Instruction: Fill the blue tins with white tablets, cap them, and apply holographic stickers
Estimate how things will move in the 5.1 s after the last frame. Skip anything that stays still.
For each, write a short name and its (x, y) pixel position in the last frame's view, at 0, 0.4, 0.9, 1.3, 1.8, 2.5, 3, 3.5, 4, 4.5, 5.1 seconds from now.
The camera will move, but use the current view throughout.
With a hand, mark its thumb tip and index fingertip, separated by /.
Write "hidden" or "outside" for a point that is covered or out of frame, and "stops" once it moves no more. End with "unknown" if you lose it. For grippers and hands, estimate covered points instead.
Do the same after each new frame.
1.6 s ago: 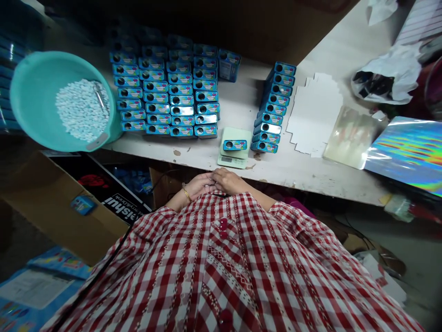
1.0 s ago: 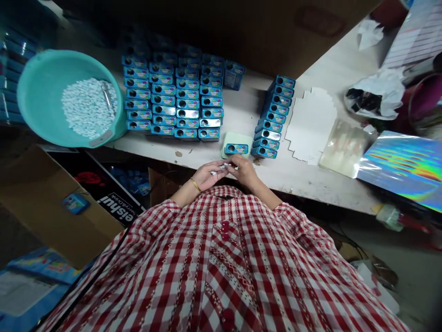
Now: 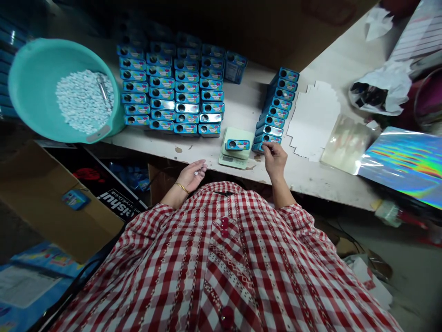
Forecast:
blue tin: (238, 145) (238, 145) (238, 145) (238, 145) (238, 145) (236, 87) (236, 73) stops
blue tin: (261, 148) (261, 148) (261, 148) (261, 148) (261, 148) (261, 148) (265, 144) (242, 148) (240, 145) stops
handful of white tablets: (199, 172) (213, 173) (212, 167) (212, 162) (183, 162) (173, 160) (189, 159) (207, 165) (200, 178) (204, 175) hidden
left hand: (203, 165)/(204, 161) (218, 170)/(222, 164) (225, 164)/(230, 155) (220, 158)/(224, 151) (184, 153)/(186, 151) (173, 153)/(176, 149) (191, 152)/(194, 149) (208, 158)/(215, 155) (204, 175)/(209, 161) (209, 172)/(212, 163) (232, 147)/(236, 146)
right hand: (266, 146)/(262, 145) (225, 167)/(220, 164) (223, 166)/(220, 165) (233, 147)/(228, 146) (243, 151)/(245, 135) (240, 95)/(240, 83) (263, 148)/(264, 144) (244, 151)/(240, 151) (202, 176)/(199, 175) (210, 172)/(205, 172) (243, 148)/(237, 146)

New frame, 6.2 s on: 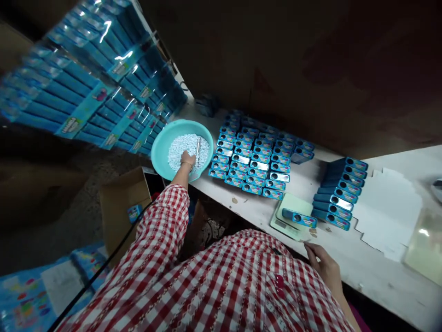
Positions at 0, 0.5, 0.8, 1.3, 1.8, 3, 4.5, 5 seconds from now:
handful of white tablets: hidden hidden (181, 153) (252, 215) (271, 234) (264, 246) (266, 236) (272, 249)
left hand: (196, 156)/(187, 151) (200, 147)/(197, 146) (184, 147)/(186, 150) (250, 203)/(256, 206) (275, 223)/(282, 222) (269, 235)/(277, 234) (270, 233)/(273, 226) (282, 248)/(288, 235)
right hand: (306, 250)/(303, 246) (297, 254)/(292, 251) (293, 246)/(287, 246) (262, 236)/(257, 230) (281, 239)/(276, 235) (274, 251)/(269, 246) (335, 235)/(328, 231) (280, 250)/(274, 244)

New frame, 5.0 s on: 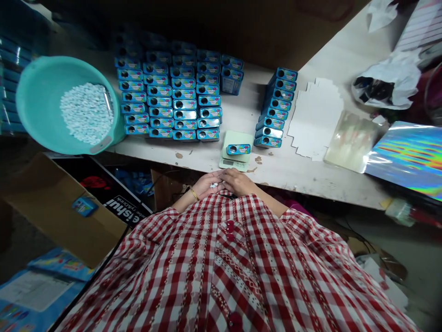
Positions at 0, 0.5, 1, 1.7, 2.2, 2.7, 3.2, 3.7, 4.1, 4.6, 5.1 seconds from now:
blue tin: (239, 149) (239, 149) (239, 149) (239, 149) (239, 149) (239, 149) (239, 149) (239, 150) (239, 149) (237, 149) (231, 85)
handful of white tablets: (213, 184) (216, 167) (212, 165) (205, 185) (212, 169) (207, 179) (206, 180) (207, 178) (213, 174) (208, 168) (192, 172)
left hand: (222, 180)/(228, 168) (223, 162)/(228, 150) (218, 158)/(222, 147) (209, 172)/(218, 169) (214, 160)/(222, 156) (208, 175)/(214, 167) (208, 179)/(213, 167) (210, 176)/(214, 164) (218, 171)/(223, 160) (214, 165)/(219, 152) (198, 167)/(199, 153)
right hand: (221, 183)/(217, 180) (234, 155)/(229, 154) (239, 153)/(231, 151) (211, 184)/(207, 184) (234, 150)/(230, 149) (254, 158)/(248, 154) (244, 154)/(248, 139) (245, 154)/(246, 141) (225, 167)/(222, 162) (238, 154)/(235, 143) (241, 95)/(235, 87)

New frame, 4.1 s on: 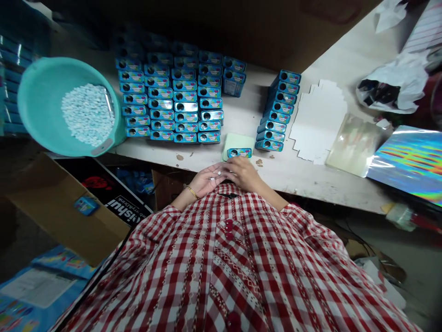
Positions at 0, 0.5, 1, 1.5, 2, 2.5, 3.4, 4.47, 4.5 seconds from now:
blue tin: (240, 153) (237, 153) (232, 88) stops
blue tin: (270, 146) (270, 146) (270, 146) (269, 144) (237, 152) (237, 152) (238, 153) (234, 101) (234, 101)
handful of white tablets: (213, 178) (209, 172) (193, 175) (210, 173) (211, 175) (211, 170) (213, 160) (200, 169) (202, 169)
left hand: (219, 175)/(224, 164) (215, 169)/(219, 155) (198, 170)/(200, 156) (213, 167)/(217, 163) (211, 169)/(217, 163) (197, 170)/(211, 170) (212, 151)/(219, 149) (199, 163)/(202, 161) (200, 163)/(204, 161)
right hand: (226, 171)/(223, 166) (239, 157)/(236, 146) (242, 97)/(237, 89) (269, 151)/(267, 150) (231, 159)/(227, 156) (208, 187)/(205, 185) (236, 156)/(234, 147) (267, 139)/(268, 137) (268, 140)/(268, 138)

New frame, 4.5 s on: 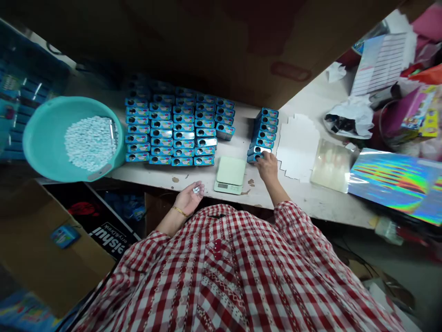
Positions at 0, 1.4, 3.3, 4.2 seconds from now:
blue tin: (258, 158) (230, 172) stops
handful of white tablets: hidden hidden (95, 148) (181, 185)
left hand: (196, 185)/(199, 182) (200, 194)/(212, 195) (87, 138)/(93, 140) (180, 175)/(181, 177)
right hand: (257, 162)/(257, 160) (207, 211)/(202, 210) (230, 185)/(227, 181) (185, 206)/(181, 200)

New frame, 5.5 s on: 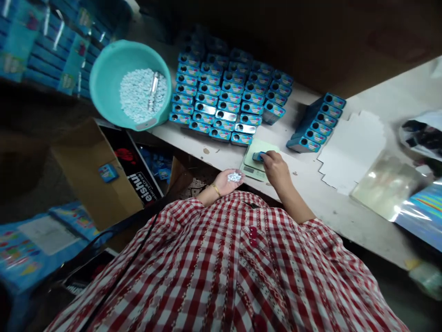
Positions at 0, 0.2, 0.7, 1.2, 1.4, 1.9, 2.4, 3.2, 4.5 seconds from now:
handful of white tablets: (235, 177) (234, 182) (235, 187) (238, 188) (239, 183) (249, 169) (242, 168) (233, 178) (248, 171)
left hand: (236, 171)/(239, 172) (238, 175)/(241, 176) (240, 182)/(243, 181) (245, 180)/(248, 181) (245, 176)/(253, 175) (251, 161)/(256, 159) (244, 158)/(247, 162) (238, 171)/(241, 173) (253, 166)/(258, 161)
right hand: (263, 160)/(258, 156) (267, 160)/(261, 158) (292, 170)/(285, 167) (242, 191)/(239, 185) (245, 188)/(241, 183) (260, 164)/(254, 161) (263, 159)/(259, 154) (271, 167)/(272, 158) (255, 171)/(249, 166)

